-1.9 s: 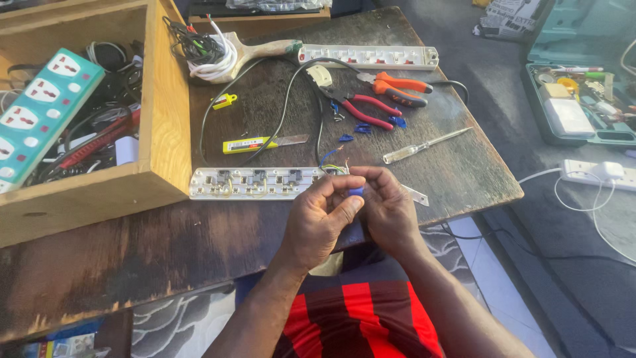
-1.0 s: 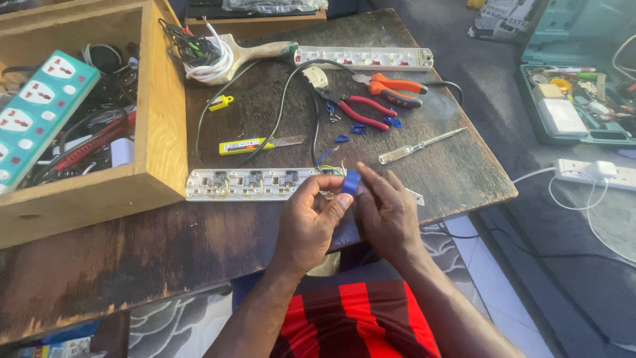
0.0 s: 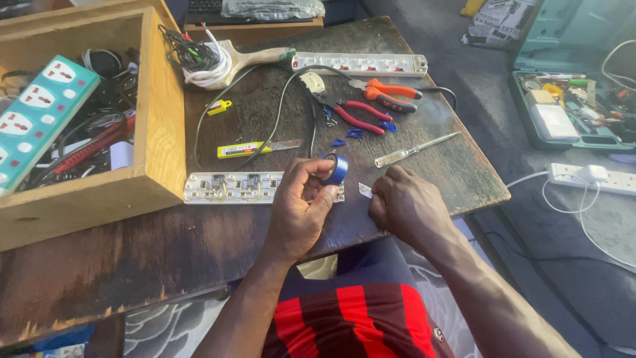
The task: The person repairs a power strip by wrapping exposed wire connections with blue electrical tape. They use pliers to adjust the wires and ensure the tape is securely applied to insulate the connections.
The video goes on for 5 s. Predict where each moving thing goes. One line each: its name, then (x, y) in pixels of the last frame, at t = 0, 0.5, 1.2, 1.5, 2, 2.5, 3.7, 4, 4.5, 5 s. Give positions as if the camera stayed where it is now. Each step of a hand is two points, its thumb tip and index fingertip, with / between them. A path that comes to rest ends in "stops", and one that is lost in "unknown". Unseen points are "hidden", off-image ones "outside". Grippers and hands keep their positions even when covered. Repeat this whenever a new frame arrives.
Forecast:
blue electrical tape roll: (336, 169) (325, 162) (328, 128) (326, 125) (325, 129) (326, 128) (320, 122) stops
loose silver knife blade: (367, 191) (363, 231) (342, 130) (336, 129) (334, 132) (334, 131) (345, 153) (348, 157) stops
left hand: (334, 190)/(332, 166) (324, 180)/(321, 156) (320, 142)/(328, 124) (319, 139)/(325, 122) (318, 142)/(324, 125) (319, 142)/(325, 125) (314, 135)/(317, 116) (312, 135)/(319, 118) (310, 130)/(312, 122) (308, 132)/(307, 124)
right hand: (378, 197)/(380, 198) (378, 241)/(370, 229) (347, 134)/(347, 129) (341, 137)/(342, 133) (342, 138)/(342, 131) (342, 140)/(342, 131) (355, 144)/(352, 133) (349, 133)/(346, 104) (333, 119)/(328, 101) (330, 122)/(325, 104)

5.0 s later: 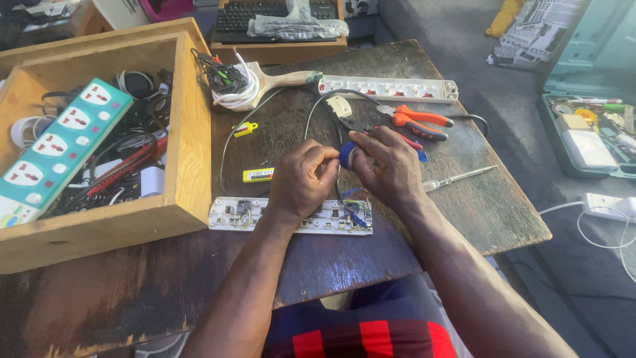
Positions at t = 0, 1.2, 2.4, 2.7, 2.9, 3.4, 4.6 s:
blue electrical tape roll: (349, 155) (346, 159) (347, 161) (347, 155) (353, 159) (374, 183) (404, 218)
left hand: (336, 161)/(335, 154) (334, 167)/(328, 161) (335, 168)/(332, 159) (335, 162)/(330, 154) (336, 158)/(332, 152) (363, 186)/(357, 178) (348, 202)/(352, 195)
right hand: (358, 152)/(353, 133) (355, 157)/(350, 140) (354, 159)/(354, 151) (358, 151)/(354, 147) (356, 177)/(365, 153) (383, 202)/(387, 185) (412, 219)/(413, 207)

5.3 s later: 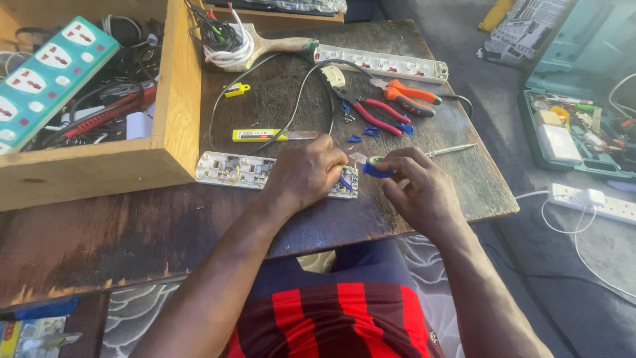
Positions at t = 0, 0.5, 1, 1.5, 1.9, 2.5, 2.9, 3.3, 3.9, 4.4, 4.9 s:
blue electrical tape roll: (378, 167) (373, 161) (367, 161) (365, 159) (364, 159) (363, 160) (359, 169) (360, 170) (352, 183) (348, 182) (340, 188)
left hand: (342, 167)/(343, 165) (345, 170)/(345, 166) (349, 170)/(350, 159) (349, 171)/(348, 162) (349, 167)/(344, 163) (349, 161)/(345, 162) (352, 159)/(346, 158) (352, 155)/(345, 155) (353, 167)/(350, 161) stops
right hand: (385, 182)/(380, 167) (377, 179)/(370, 168) (371, 180)/(364, 168) (370, 179)/(363, 168) (370, 178)/(362, 168) (365, 184)/(357, 177) (371, 182)/(373, 174) (363, 176)/(371, 158) (378, 183)/(370, 176) (369, 173)/(358, 170) (359, 173)/(354, 179)

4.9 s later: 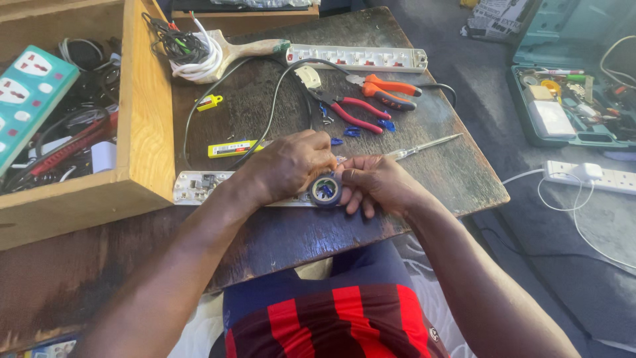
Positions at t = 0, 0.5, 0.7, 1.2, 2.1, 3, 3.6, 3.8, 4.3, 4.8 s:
left hand: (330, 169)/(331, 166) (332, 170)/(330, 169) (331, 170)/(332, 170) (326, 161)/(325, 159) (334, 205)/(310, 182) (331, 179)/(323, 183) (340, 200)/(327, 176) (333, 204)/(324, 175) (334, 207)/(322, 175) (336, 211)/(326, 174)
right hand: (343, 173)/(338, 180) (338, 181)/(337, 186) (338, 180)/(339, 186) (339, 179)/(338, 182) (337, 181)/(337, 184) (334, 183)/(332, 181) (336, 182)/(332, 184) (335, 185)/(331, 186) (332, 188)/(329, 190) (333, 185)/(332, 193)

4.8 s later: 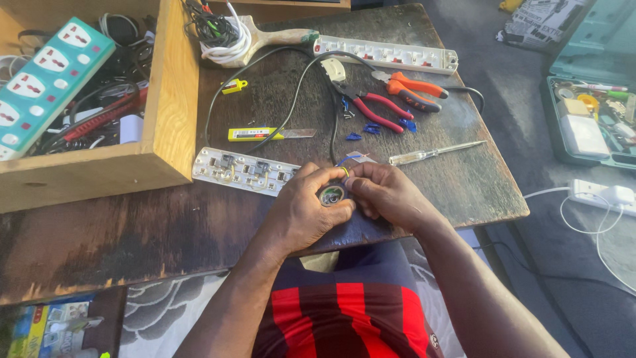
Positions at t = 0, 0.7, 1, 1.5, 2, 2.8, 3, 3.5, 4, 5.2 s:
blue electrical tape roll: (332, 195) (336, 191) (336, 193) (334, 193) (312, 196) (322, 202) (323, 202) (333, 219) (333, 219) (310, 214)
left hand: (349, 209)/(343, 171) (353, 205)/(341, 170) (354, 205)/(341, 169) (353, 201)/(332, 179) (330, 193)/(295, 186) (344, 201)/(321, 197) (341, 200)/(315, 183) (333, 170)/(348, 155) (338, 175)/(344, 157) (328, 218)/(311, 199)
right hand: (348, 183)/(347, 190) (351, 180)/(349, 183) (351, 179)/(350, 181) (352, 178)/(350, 181) (353, 178)/(351, 182) (354, 178)/(353, 179) (353, 178)/(351, 179) (351, 182)/(347, 183) (351, 177)/(349, 181) (354, 170)/(357, 168)

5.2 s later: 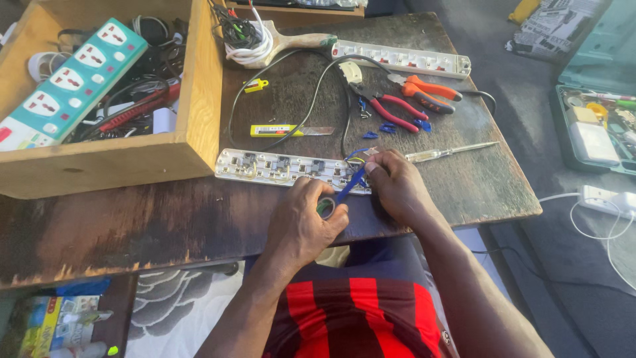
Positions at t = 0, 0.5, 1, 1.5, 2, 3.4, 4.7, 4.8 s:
blue electrical tape roll: (326, 207) (320, 208) (320, 215) (318, 219) (313, 221) (314, 223) (309, 219) (308, 219)
loose silver knife blade: (372, 152) (372, 152) (372, 152) (377, 155) (393, 170) (340, 220) (328, 213) (327, 213)
left hand: (345, 209)/(329, 191) (332, 205)/(323, 195) (331, 211)/(320, 212) (335, 221)/(322, 208) (333, 224)/(320, 211) (334, 226)/(318, 206) (335, 226)/(312, 210) (333, 225)/(312, 209)
right hand: (369, 166)/(371, 166) (370, 169)/(371, 170) (367, 175)/(369, 172) (383, 175)/(378, 163) (408, 183)/(413, 178) (357, 235)/(355, 226) (342, 231)/(342, 223) (342, 234)/(341, 223)

